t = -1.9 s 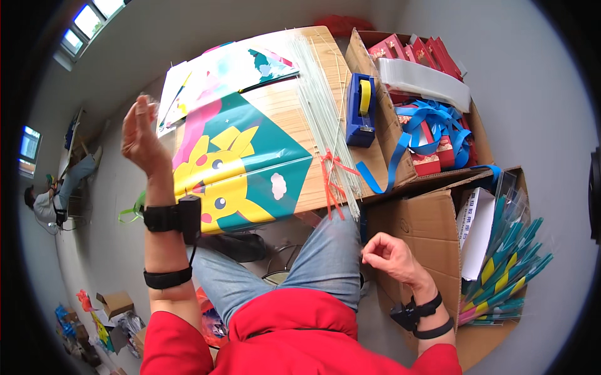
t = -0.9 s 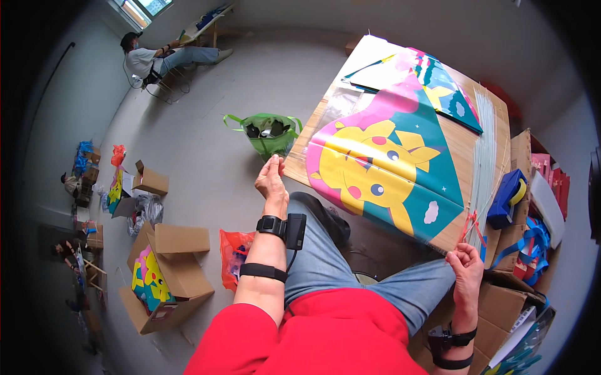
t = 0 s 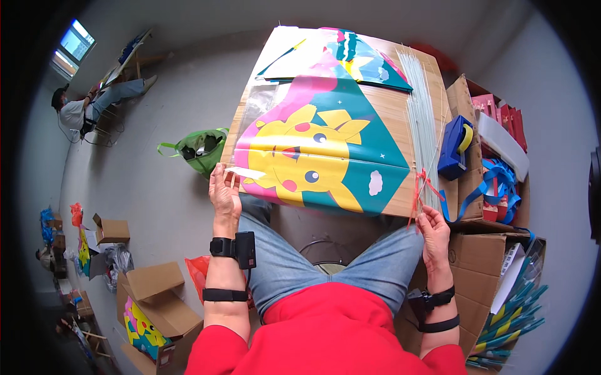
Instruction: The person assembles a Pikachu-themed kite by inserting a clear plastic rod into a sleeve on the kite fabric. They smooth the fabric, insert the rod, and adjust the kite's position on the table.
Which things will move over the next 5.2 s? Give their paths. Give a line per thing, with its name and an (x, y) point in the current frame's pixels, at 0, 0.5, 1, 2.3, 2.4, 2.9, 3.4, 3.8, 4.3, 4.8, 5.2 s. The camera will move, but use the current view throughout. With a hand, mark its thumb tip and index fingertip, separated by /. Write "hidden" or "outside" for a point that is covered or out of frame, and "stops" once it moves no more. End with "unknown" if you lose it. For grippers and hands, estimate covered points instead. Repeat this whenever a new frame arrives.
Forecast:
long clear tape strip: (319, 194) (328, 195) (315, 176) (331, 169) (327, 170) (330, 176) (334, 181) (323, 163) (326, 162) (320, 162) (329, 165)
left hand: (219, 166)/(220, 165) (241, 168)/(245, 164) (222, 155)/(222, 154) (235, 158)/(235, 158) (231, 157)/(231, 157) (232, 166)/(234, 168) (231, 169)/(232, 167) (229, 158)/(230, 155) (241, 154)/(242, 152) (213, 152)/(217, 146) (225, 153)/(228, 149)
right hand: (419, 216)/(423, 208) (428, 220)/(433, 216) (425, 196)/(429, 192) (427, 185)/(431, 182) (428, 187)/(433, 183) (437, 190)/(442, 185) (439, 193)/(443, 188) (417, 178)/(420, 174) (420, 175)/(425, 171) (418, 181)/(419, 177) (418, 178)/(419, 178)

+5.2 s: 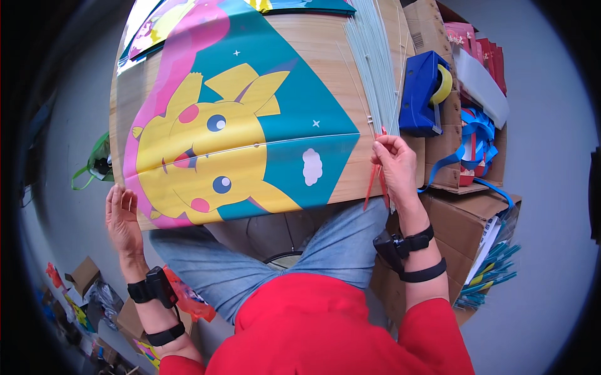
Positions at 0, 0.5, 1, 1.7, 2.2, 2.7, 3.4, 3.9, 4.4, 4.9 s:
long clear tape strip: (239, 162) (242, 151) (242, 149) (243, 149) (243, 149) (249, 148) (245, 149) stops
left hand: (116, 195)/(117, 185) (137, 179)/(139, 174) (145, 174)/(146, 172) (148, 170)/(149, 170) (148, 172)/(149, 171) (141, 173)/(143, 170) (148, 173)/(149, 172) (155, 171)/(156, 171) (149, 170)/(150, 168) (142, 174)/(142, 168)
right hand: (373, 143)/(374, 140) (376, 136)/(377, 132) (376, 132)/(378, 129) (379, 133)/(383, 128) (375, 133)/(380, 127) (372, 133)/(376, 127) (374, 131)/(378, 124) (378, 131)/(383, 124) stops

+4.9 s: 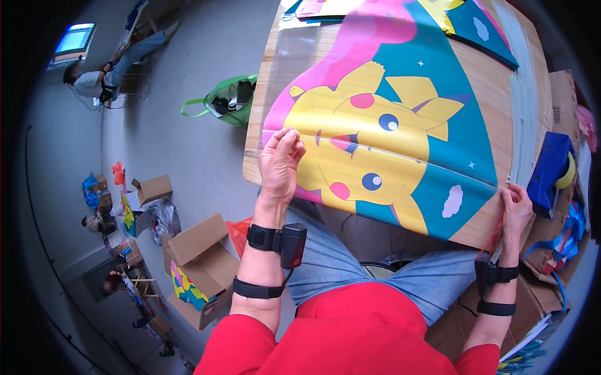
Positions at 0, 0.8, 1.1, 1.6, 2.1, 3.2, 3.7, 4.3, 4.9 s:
left hand: (289, 134)/(290, 128) (277, 138)/(278, 130) (282, 140)/(283, 130) (281, 143)/(286, 136) (283, 131)/(282, 130) (276, 131)/(276, 129) (277, 132)/(277, 129) (285, 133)/(284, 132) (291, 131)/(290, 132)
right hand: (505, 189)/(509, 184) (518, 196)/(522, 191) (516, 201)/(521, 195) (518, 201)/(522, 196) (509, 191)/(513, 187) (500, 188)/(506, 187) stops

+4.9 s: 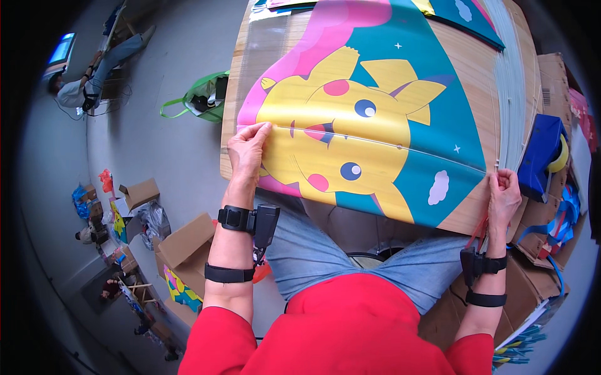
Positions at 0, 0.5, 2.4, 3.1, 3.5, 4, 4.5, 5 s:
long clear tape strip: (379, 142) (375, 143) (380, 143) (380, 145) (380, 144) (380, 143) (366, 144) (358, 145)
left hand: (269, 124)/(268, 125) (267, 125)/(266, 125) (270, 124)/(269, 126) (272, 126)/(269, 126) (273, 126)/(269, 127) (270, 127)/(259, 129) (262, 126)/(254, 129) (257, 125)/(250, 128)

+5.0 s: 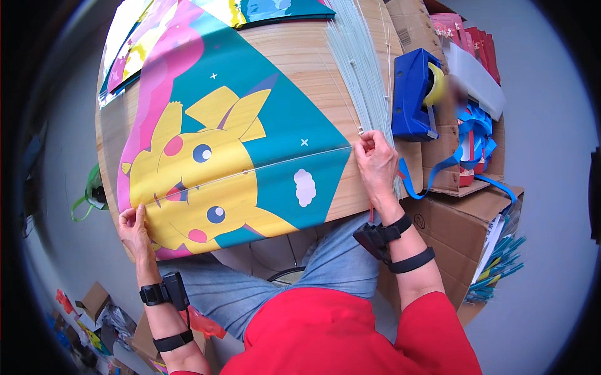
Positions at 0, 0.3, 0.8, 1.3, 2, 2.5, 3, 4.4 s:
Pikachu kite sheet: (210, 159) (210, 159) (210, 159) (210, 159) (210, 159) (210, 159) (227, 131) (265, 147)
thin translucent kite rod: (225, 178) (225, 178) (225, 178) (225, 178) (225, 178) (225, 178) (269, 150) (270, 157)
long clear tape strip: (240, 173) (241, 173) (242, 173) (248, 164) (248, 164) (248, 164) (255, 151) (253, 158)
left hand: (139, 205)/(136, 209) (139, 204)/(136, 209) (138, 207)/(135, 208) (226, 216)/(198, 183) (190, 219)/(159, 195) (263, 173)/(273, 142) (318, 141)/(320, 129) (349, 160)/(340, 151)
right hand: (361, 143)/(365, 138) (360, 144)/(365, 138) (355, 152)/(360, 141) (216, 236)/(209, 185) (279, 194)/(296, 148) (337, 186)/(351, 170) (329, 180)/(332, 173) (357, 169)/(370, 159)

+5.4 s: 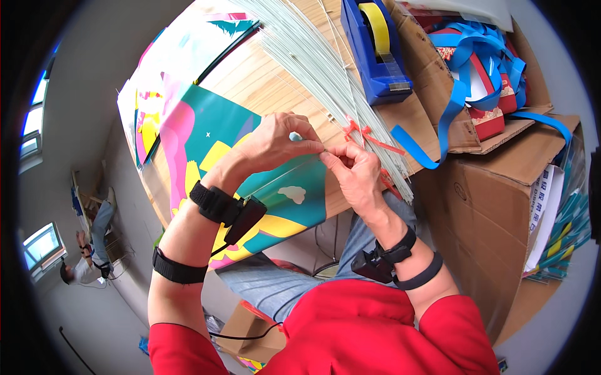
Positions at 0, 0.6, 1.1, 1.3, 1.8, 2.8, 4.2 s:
Pikachu kite sheet: (239, 180) (222, 195) (230, 199) stops
thin translucent kite rod: (263, 183) (241, 201) (250, 210) (245, 212) stops
long clear tape strip: (272, 179) (251, 194) (262, 204) (255, 204) stops
left hand: (318, 154)/(315, 141) (248, 244)/(240, 234) (239, 236)/(204, 229) (244, 235)/(204, 227) (244, 237)/(208, 229) (321, 219)/(296, 182) (334, 221)/(331, 180)
right hand: (322, 153)/(324, 154) (281, 205)/(267, 188) (256, 244)/(231, 220) (252, 251)/(228, 224) (280, 233)/(255, 204) (320, 193)/(320, 161) (391, 91)/(392, 94)

